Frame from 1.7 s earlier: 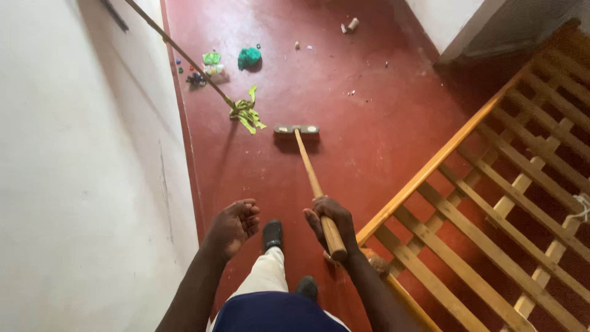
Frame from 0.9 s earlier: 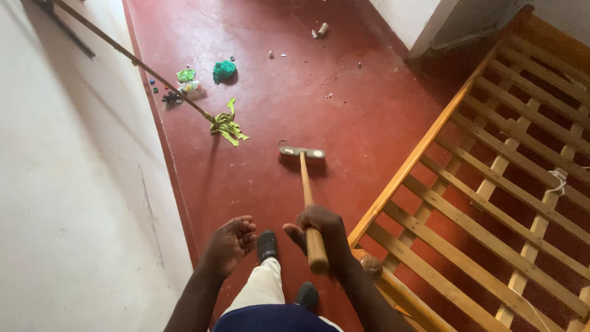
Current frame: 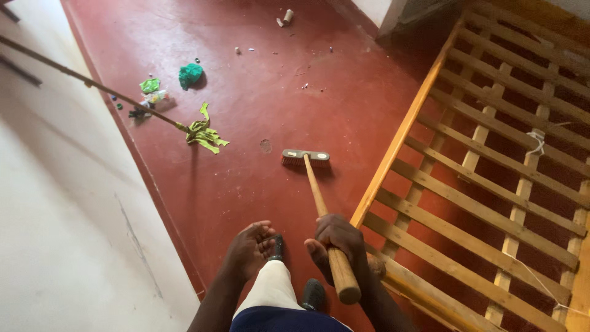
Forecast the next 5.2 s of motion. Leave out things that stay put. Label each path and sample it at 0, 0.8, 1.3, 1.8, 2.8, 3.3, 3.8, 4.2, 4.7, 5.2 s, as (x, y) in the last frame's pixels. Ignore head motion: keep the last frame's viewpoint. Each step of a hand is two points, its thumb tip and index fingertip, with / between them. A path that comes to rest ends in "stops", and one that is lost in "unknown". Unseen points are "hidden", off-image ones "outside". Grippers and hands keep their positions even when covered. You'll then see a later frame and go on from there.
wooden-handled broom: (316, 194) (306, 132) (337, 109) (351, 85) (353, 20) outside outside outside outside outside
left hand: (260, 225)/(268, 225) (258, 173)/(265, 176) (282, 154)/(287, 157) (300, 134)/(303, 140) (308, 82)/(313, 85) (312, 74)/(315, 77) (334, 61)/(336, 66) (339, 53)/(340, 59) (323, 55)/(324, 59) (318, 60)/(319, 64)
right hand: (307, 240)/(324, 248) (291, 172)/(305, 182) (330, 140)/(339, 144) (335, 123)/(344, 126) (350, 49)/(358, 56) (350, 30)/(361, 34) (377, 17)/(383, 22) (397, 10)/(406, 16) (394, 12)/(399, 23) (367, 24)/(372, 29)

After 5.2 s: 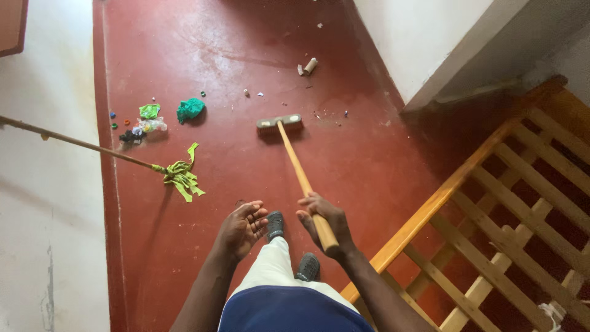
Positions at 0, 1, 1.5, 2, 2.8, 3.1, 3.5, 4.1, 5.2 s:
wooden-handled broom: (295, 161) (245, 138) (229, 146) (216, 134) (219, 182) (231, 202) (201, 222) (118, 283) (164, 297)
left hand: (254, 208)/(259, 206) (230, 206)/(237, 203) (231, 200)/(238, 199) (210, 198)/(217, 196) (232, 216)/(241, 213) (230, 228)/(236, 226) (202, 228)/(212, 223) (109, 276)/(125, 269) (154, 285)/(168, 279)
right hand: (299, 215)/(308, 217) (253, 177)/(264, 178) (232, 182)/(247, 188) (229, 164)/(246, 171) (219, 250)/(231, 240) (223, 277)/(244, 266) (190, 272)/(203, 273) outside outside

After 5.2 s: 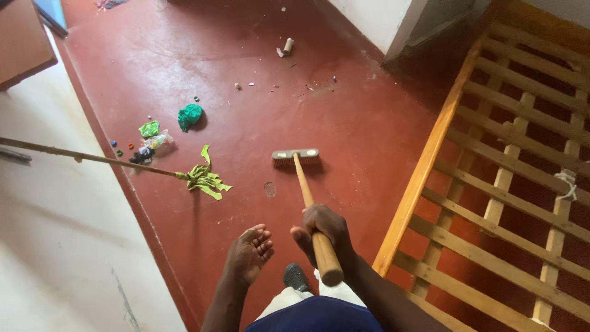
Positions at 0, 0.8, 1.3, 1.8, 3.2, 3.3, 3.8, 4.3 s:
wooden-handled broom: (305, 189) (347, 133) (382, 120) (389, 85) (474, 17) (480, 15) outside outside
left hand: (256, 231)/(263, 228) (300, 186)/(304, 187) (337, 167)/(342, 168) (348, 140)/(351, 141) (404, 78)/(408, 80) (413, 73)/(416, 73) (423, 60)/(425, 62) (416, 47)/(418, 48)
right hand: (293, 229)/(312, 232) (334, 169)/(350, 172) (374, 154)/(387, 158) (379, 124)/(391, 125) (457, 44)/(474, 44) (467, 39)/(481, 39) (493, 14)/(503, 20) outside

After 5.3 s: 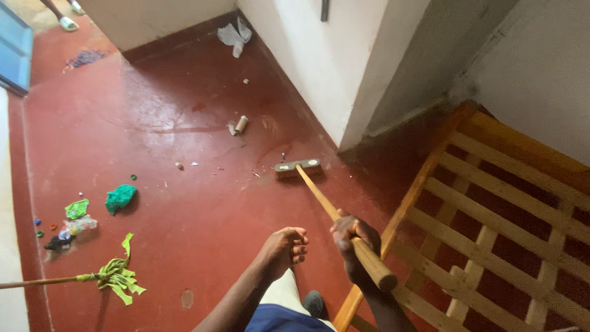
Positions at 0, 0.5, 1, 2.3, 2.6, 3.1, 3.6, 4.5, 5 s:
wooden-handled broom: (322, 198) (334, 167) (346, 130) (355, 120) (369, 122) (345, 121) (369, 116) (384, 121) (364, 120)
left hand: (299, 234)/(302, 231) (310, 198)/(314, 198) (303, 171)/(308, 171) (325, 175)/(326, 173) (330, 186)/(330, 183) (320, 176)/(318, 174) (321, 173)/(322, 172) (340, 168)/(343, 166) (322, 178)/(324, 176)
right hand: (337, 233)/(341, 241) (344, 187)/(347, 195) (348, 140)/(353, 147) (377, 145)/(386, 145) (383, 147)/(396, 146) (356, 157)/(369, 151) (363, 154)/(380, 149) (382, 157)/(398, 160) (366, 170)/(372, 165)

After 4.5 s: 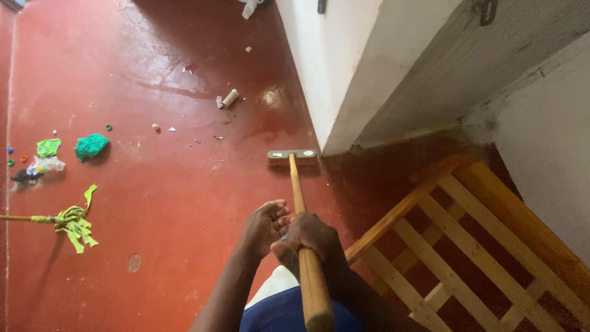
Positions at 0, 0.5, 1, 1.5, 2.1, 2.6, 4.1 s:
wooden-handled broom: (299, 198) (287, 181) (271, 174) (252, 173) (224, 146) (212, 167) (111, 135)
left hand: (277, 205)/(283, 202) (255, 210)/(261, 206) (245, 212)/(250, 208) (235, 213)/(240, 208) (214, 210)/(219, 205) (216, 215)/(220, 209) (168, 216)/(174, 211)
right hand: (273, 250)/(297, 253) (264, 248)/(275, 242) (272, 224)/(285, 225) (265, 206)/(274, 210) (254, 192)/(264, 196) (247, 206)/(255, 204) (135, 171)/(153, 168)

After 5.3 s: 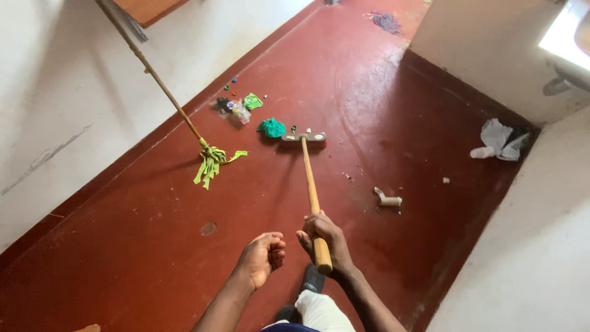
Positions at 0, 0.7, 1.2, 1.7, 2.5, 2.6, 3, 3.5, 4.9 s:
wooden-handled broom: (311, 183) (287, 144) (247, 127) (214, 138) (202, 210) (192, 211) (183, 170) (179, 138) (239, 85)
crumpled teal plastic bag: (271, 128) (271, 128) (271, 128) (271, 128) (271, 128) (271, 128) (271, 128) (176, 92) (225, 46)
small beige piece of litter: (308, 131) (245, 75) stops
dark green bottle cap: (293, 128) (276, 90) (296, 105) stops
left hand: (274, 239)/(278, 238) (243, 210)/(249, 209) (211, 173)/(217, 172) (203, 188)/(210, 188) (196, 242)/(202, 241) (194, 239)/(199, 238) (169, 227)/(176, 225) (161, 196)/(169, 196) (202, 136)/(208, 137)
right hand: (298, 231)/(310, 235) (271, 190)/(280, 194) (233, 154)/(242, 163) (198, 170)/(214, 183) (177, 268)/(195, 265) (163, 281)/(185, 282) (162, 217)/(179, 224) (166, 170)/(175, 178) (215, 110)/(222, 114)

